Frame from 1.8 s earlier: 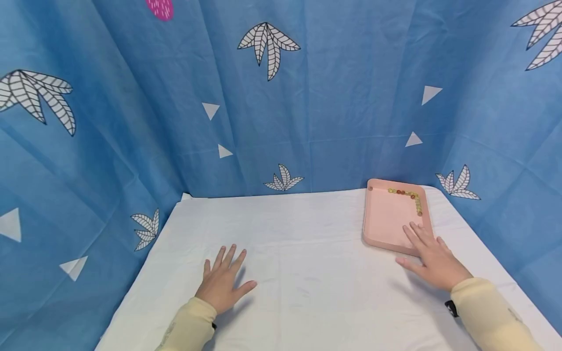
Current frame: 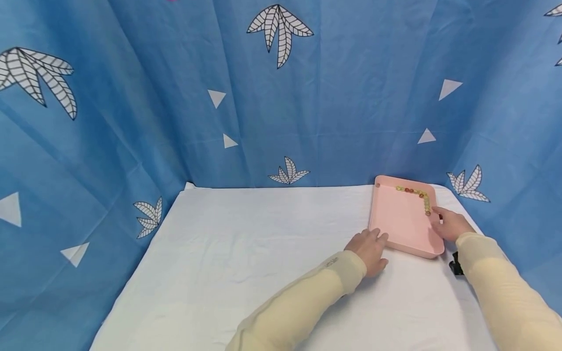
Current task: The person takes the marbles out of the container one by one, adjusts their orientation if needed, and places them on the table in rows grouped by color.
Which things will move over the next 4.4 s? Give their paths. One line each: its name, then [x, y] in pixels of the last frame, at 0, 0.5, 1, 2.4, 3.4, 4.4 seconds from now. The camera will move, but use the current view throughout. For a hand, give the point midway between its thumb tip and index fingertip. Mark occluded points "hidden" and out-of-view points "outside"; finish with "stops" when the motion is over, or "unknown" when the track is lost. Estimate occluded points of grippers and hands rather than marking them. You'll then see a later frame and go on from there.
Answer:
pink plastic tray: [406, 216] [406, 216] [404, 217] [368, 231] [357, 253] [358, 253]
red glass marble: [411, 190] [411, 190] [411, 190] [356, 198] hidden hidden
left hand: [385, 249] [380, 249] [376, 248] [338, 241] [322, 261] [324, 266]
right hand: [432, 214] [433, 214] [432, 215] [394, 221] [381, 243] [380, 258]

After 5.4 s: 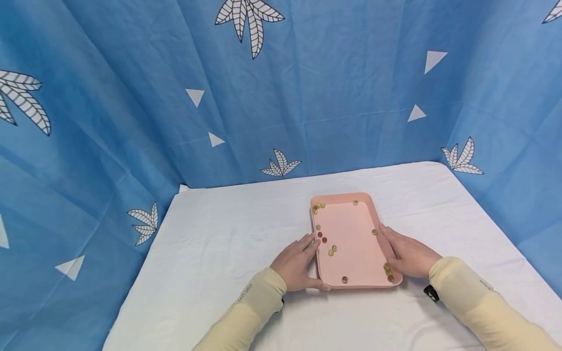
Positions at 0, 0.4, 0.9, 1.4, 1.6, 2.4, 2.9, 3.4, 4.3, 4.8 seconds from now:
red glass marble: [344, 280] [388, 278] [392, 278] [392, 277] [394, 275] [385, 255] [379, 242] [376, 234] [372, 226] [372, 226]
red glass marble: [391, 278] [388, 269] [385, 259] [383, 250] [382, 246] [372, 220] stops

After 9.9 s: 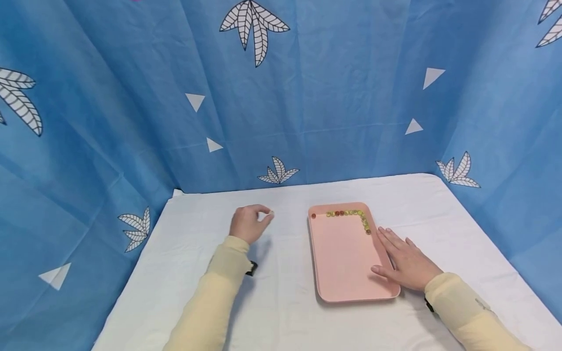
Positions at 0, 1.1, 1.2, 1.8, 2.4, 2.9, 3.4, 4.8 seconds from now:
red glass marble: [271, 213] [285, 235] [286, 235] [286, 236] hidden hidden hidden [283, 238]
left hand: [269, 214] [281, 239] [282, 239] [282, 239] [289, 230] [310, 222] [337, 223] [367, 236]

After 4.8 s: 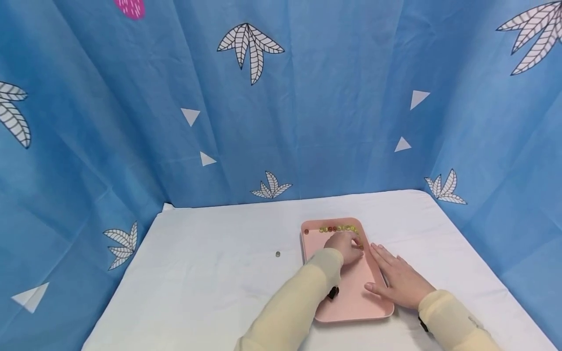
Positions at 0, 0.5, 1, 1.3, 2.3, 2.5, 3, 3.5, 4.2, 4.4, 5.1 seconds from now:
red glass marble: [361, 247] [361, 249] [355, 247] [347, 232] [287, 219] [269, 221] [259, 229] [261, 239] [261, 252] stops
left hand: [360, 250] [361, 255] [353, 250] [344, 235] [284, 220] [266, 223] [255, 231] [257, 241] [258, 253] stops

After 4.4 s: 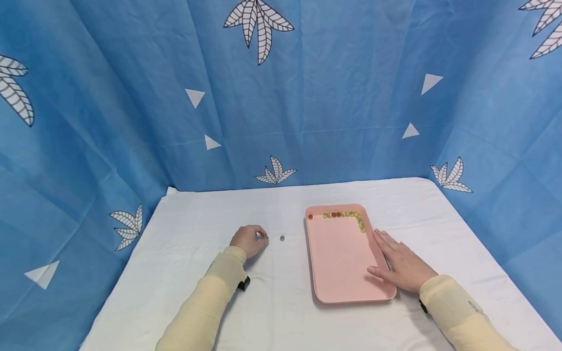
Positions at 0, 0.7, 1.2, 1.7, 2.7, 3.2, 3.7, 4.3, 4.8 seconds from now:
left hand: [264, 240] [264, 242] [265, 242] [269, 236] [316, 214] [332, 213] [338, 217] stops

